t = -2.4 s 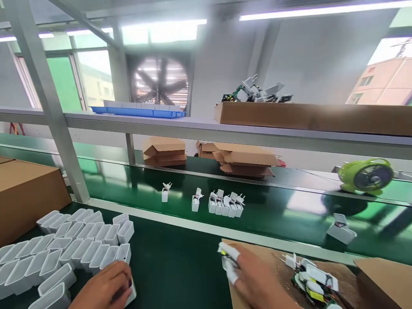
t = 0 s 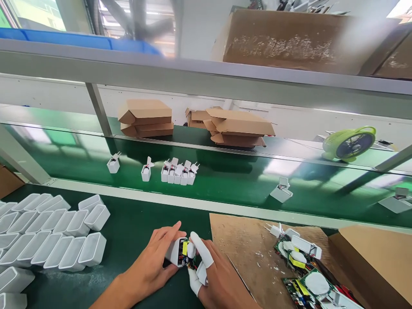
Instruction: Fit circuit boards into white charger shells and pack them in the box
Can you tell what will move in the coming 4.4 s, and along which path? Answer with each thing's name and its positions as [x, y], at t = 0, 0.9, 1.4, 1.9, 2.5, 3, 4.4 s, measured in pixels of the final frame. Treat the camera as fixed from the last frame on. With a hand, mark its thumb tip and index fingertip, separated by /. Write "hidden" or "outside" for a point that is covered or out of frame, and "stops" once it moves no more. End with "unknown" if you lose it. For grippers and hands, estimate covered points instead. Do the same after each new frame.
white charger shell: [175, 251] [182, 253] [184, 248] [184, 248] [190, 245] [191, 240] [193, 248]
left hand: [173, 259]/[180, 223] [179, 266]/[184, 228] [179, 271]/[184, 230] [184, 241]/[181, 242] [190, 236]/[179, 241] [161, 218]/[157, 234] [184, 262]/[174, 231]
right hand: [201, 270]/[190, 232] [198, 275]/[187, 254] [199, 262]/[183, 249] [193, 260]/[187, 245] [198, 259]/[184, 247] [197, 248]/[184, 234] [198, 242]/[187, 239]

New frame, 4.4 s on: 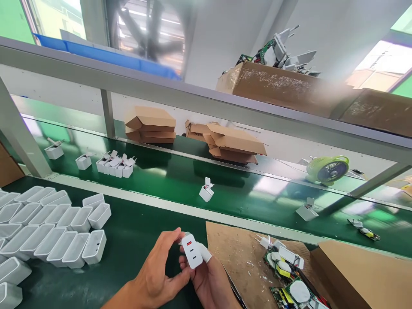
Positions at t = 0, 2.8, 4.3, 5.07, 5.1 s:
white charger shell: [191, 251] [204, 232] stops
white charger shell: [95, 246] [139, 258] [176, 253] stops
green circuit board with plug cap: hidden [236, 246] [192, 256] [188, 253] [188, 253]
left hand: [185, 262]/[180, 231] [148, 265]/[142, 272] [172, 260]/[185, 235] [173, 256]/[186, 236] [173, 256]/[186, 236]
right hand: [198, 245]/[186, 242] [257, 269]/[230, 250] [196, 269]/[195, 241] [199, 266]/[196, 245] [200, 266]/[196, 245]

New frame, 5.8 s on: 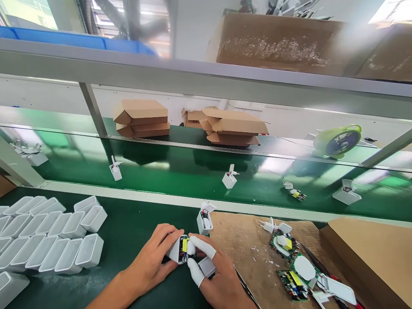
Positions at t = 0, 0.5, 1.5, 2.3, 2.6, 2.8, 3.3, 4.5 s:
white charger shell: [176, 249] [177, 249] [183, 253] [185, 249] [182, 245] [182, 244] [186, 246] [183, 253]
left hand: [174, 253]/[185, 233] [178, 256]/[186, 234] [177, 243]/[180, 239] [188, 235]/[190, 224] [155, 219]/[158, 215] [160, 226]/[164, 219] [171, 244]/[183, 232] [176, 264]/[171, 235]
right hand: [196, 258]/[189, 239] [192, 259]/[186, 243] [196, 268]/[183, 250] [201, 266]/[187, 262] [199, 259]/[182, 246] [198, 259]/[181, 245] [202, 259]/[185, 251] [186, 246]/[177, 243]

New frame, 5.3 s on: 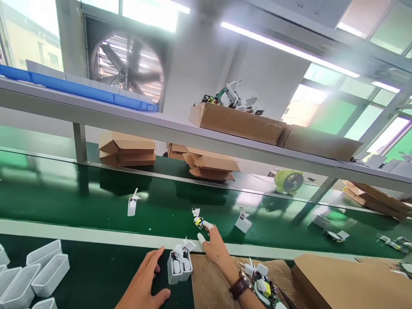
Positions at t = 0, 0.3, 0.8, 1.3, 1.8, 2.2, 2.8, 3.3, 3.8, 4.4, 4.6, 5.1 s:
white charger shell: [44, 305] [44, 305] outside outside outside [143, 298] [150, 303] [150, 305] [150, 308] outside outside outside
green circuit board with plug cap: [199, 221] [201, 219] outside outside outside [171, 291] [182, 297] [171, 301] [170, 300] [171, 301] outside outside
left hand: [160, 289]/[166, 251] [89, 302]/[100, 274] outside outside/[158, 294] outside/[154, 277] outside/[152, 269] outside/[151, 268] outside/[152, 268] outside/[153, 268] outside/[153, 271] outside/[161, 278] outside/[159, 303]
right hand: [203, 239]/[199, 226] [200, 222]/[200, 216] outside outside outside/[173, 287] outside/[179, 276] outside/[180, 285] outside/[172, 286] outside/[170, 280] outside/[164, 288] outside/[166, 295] outside/[158, 306]

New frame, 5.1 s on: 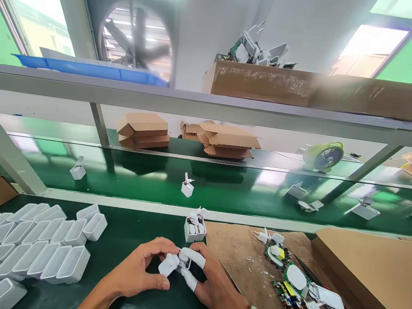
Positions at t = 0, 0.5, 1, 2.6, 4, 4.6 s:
white charger shell: [180, 261] [181, 258] [180, 259] [175, 264] [180, 228] [180, 228]
white charger shell: [73, 264] [73, 264] [73, 264] [73, 264] [116, 253] [164, 260]
green circuit board with plug cap: [309, 206] [309, 206] [309, 206] [309, 206] [237, 214] [183, 273]
left hand: [172, 287]/[180, 254] [180, 245]/[177, 244] [183, 236]/[181, 239] [176, 276]/[174, 237] [112, 265]/[113, 271] [159, 283]/[168, 240]
right hand: [188, 268]/[179, 257] [191, 272]/[179, 256] [195, 270]/[182, 259] [180, 264]/[175, 255] [235, 211]/[234, 212] [202, 287]/[188, 262]

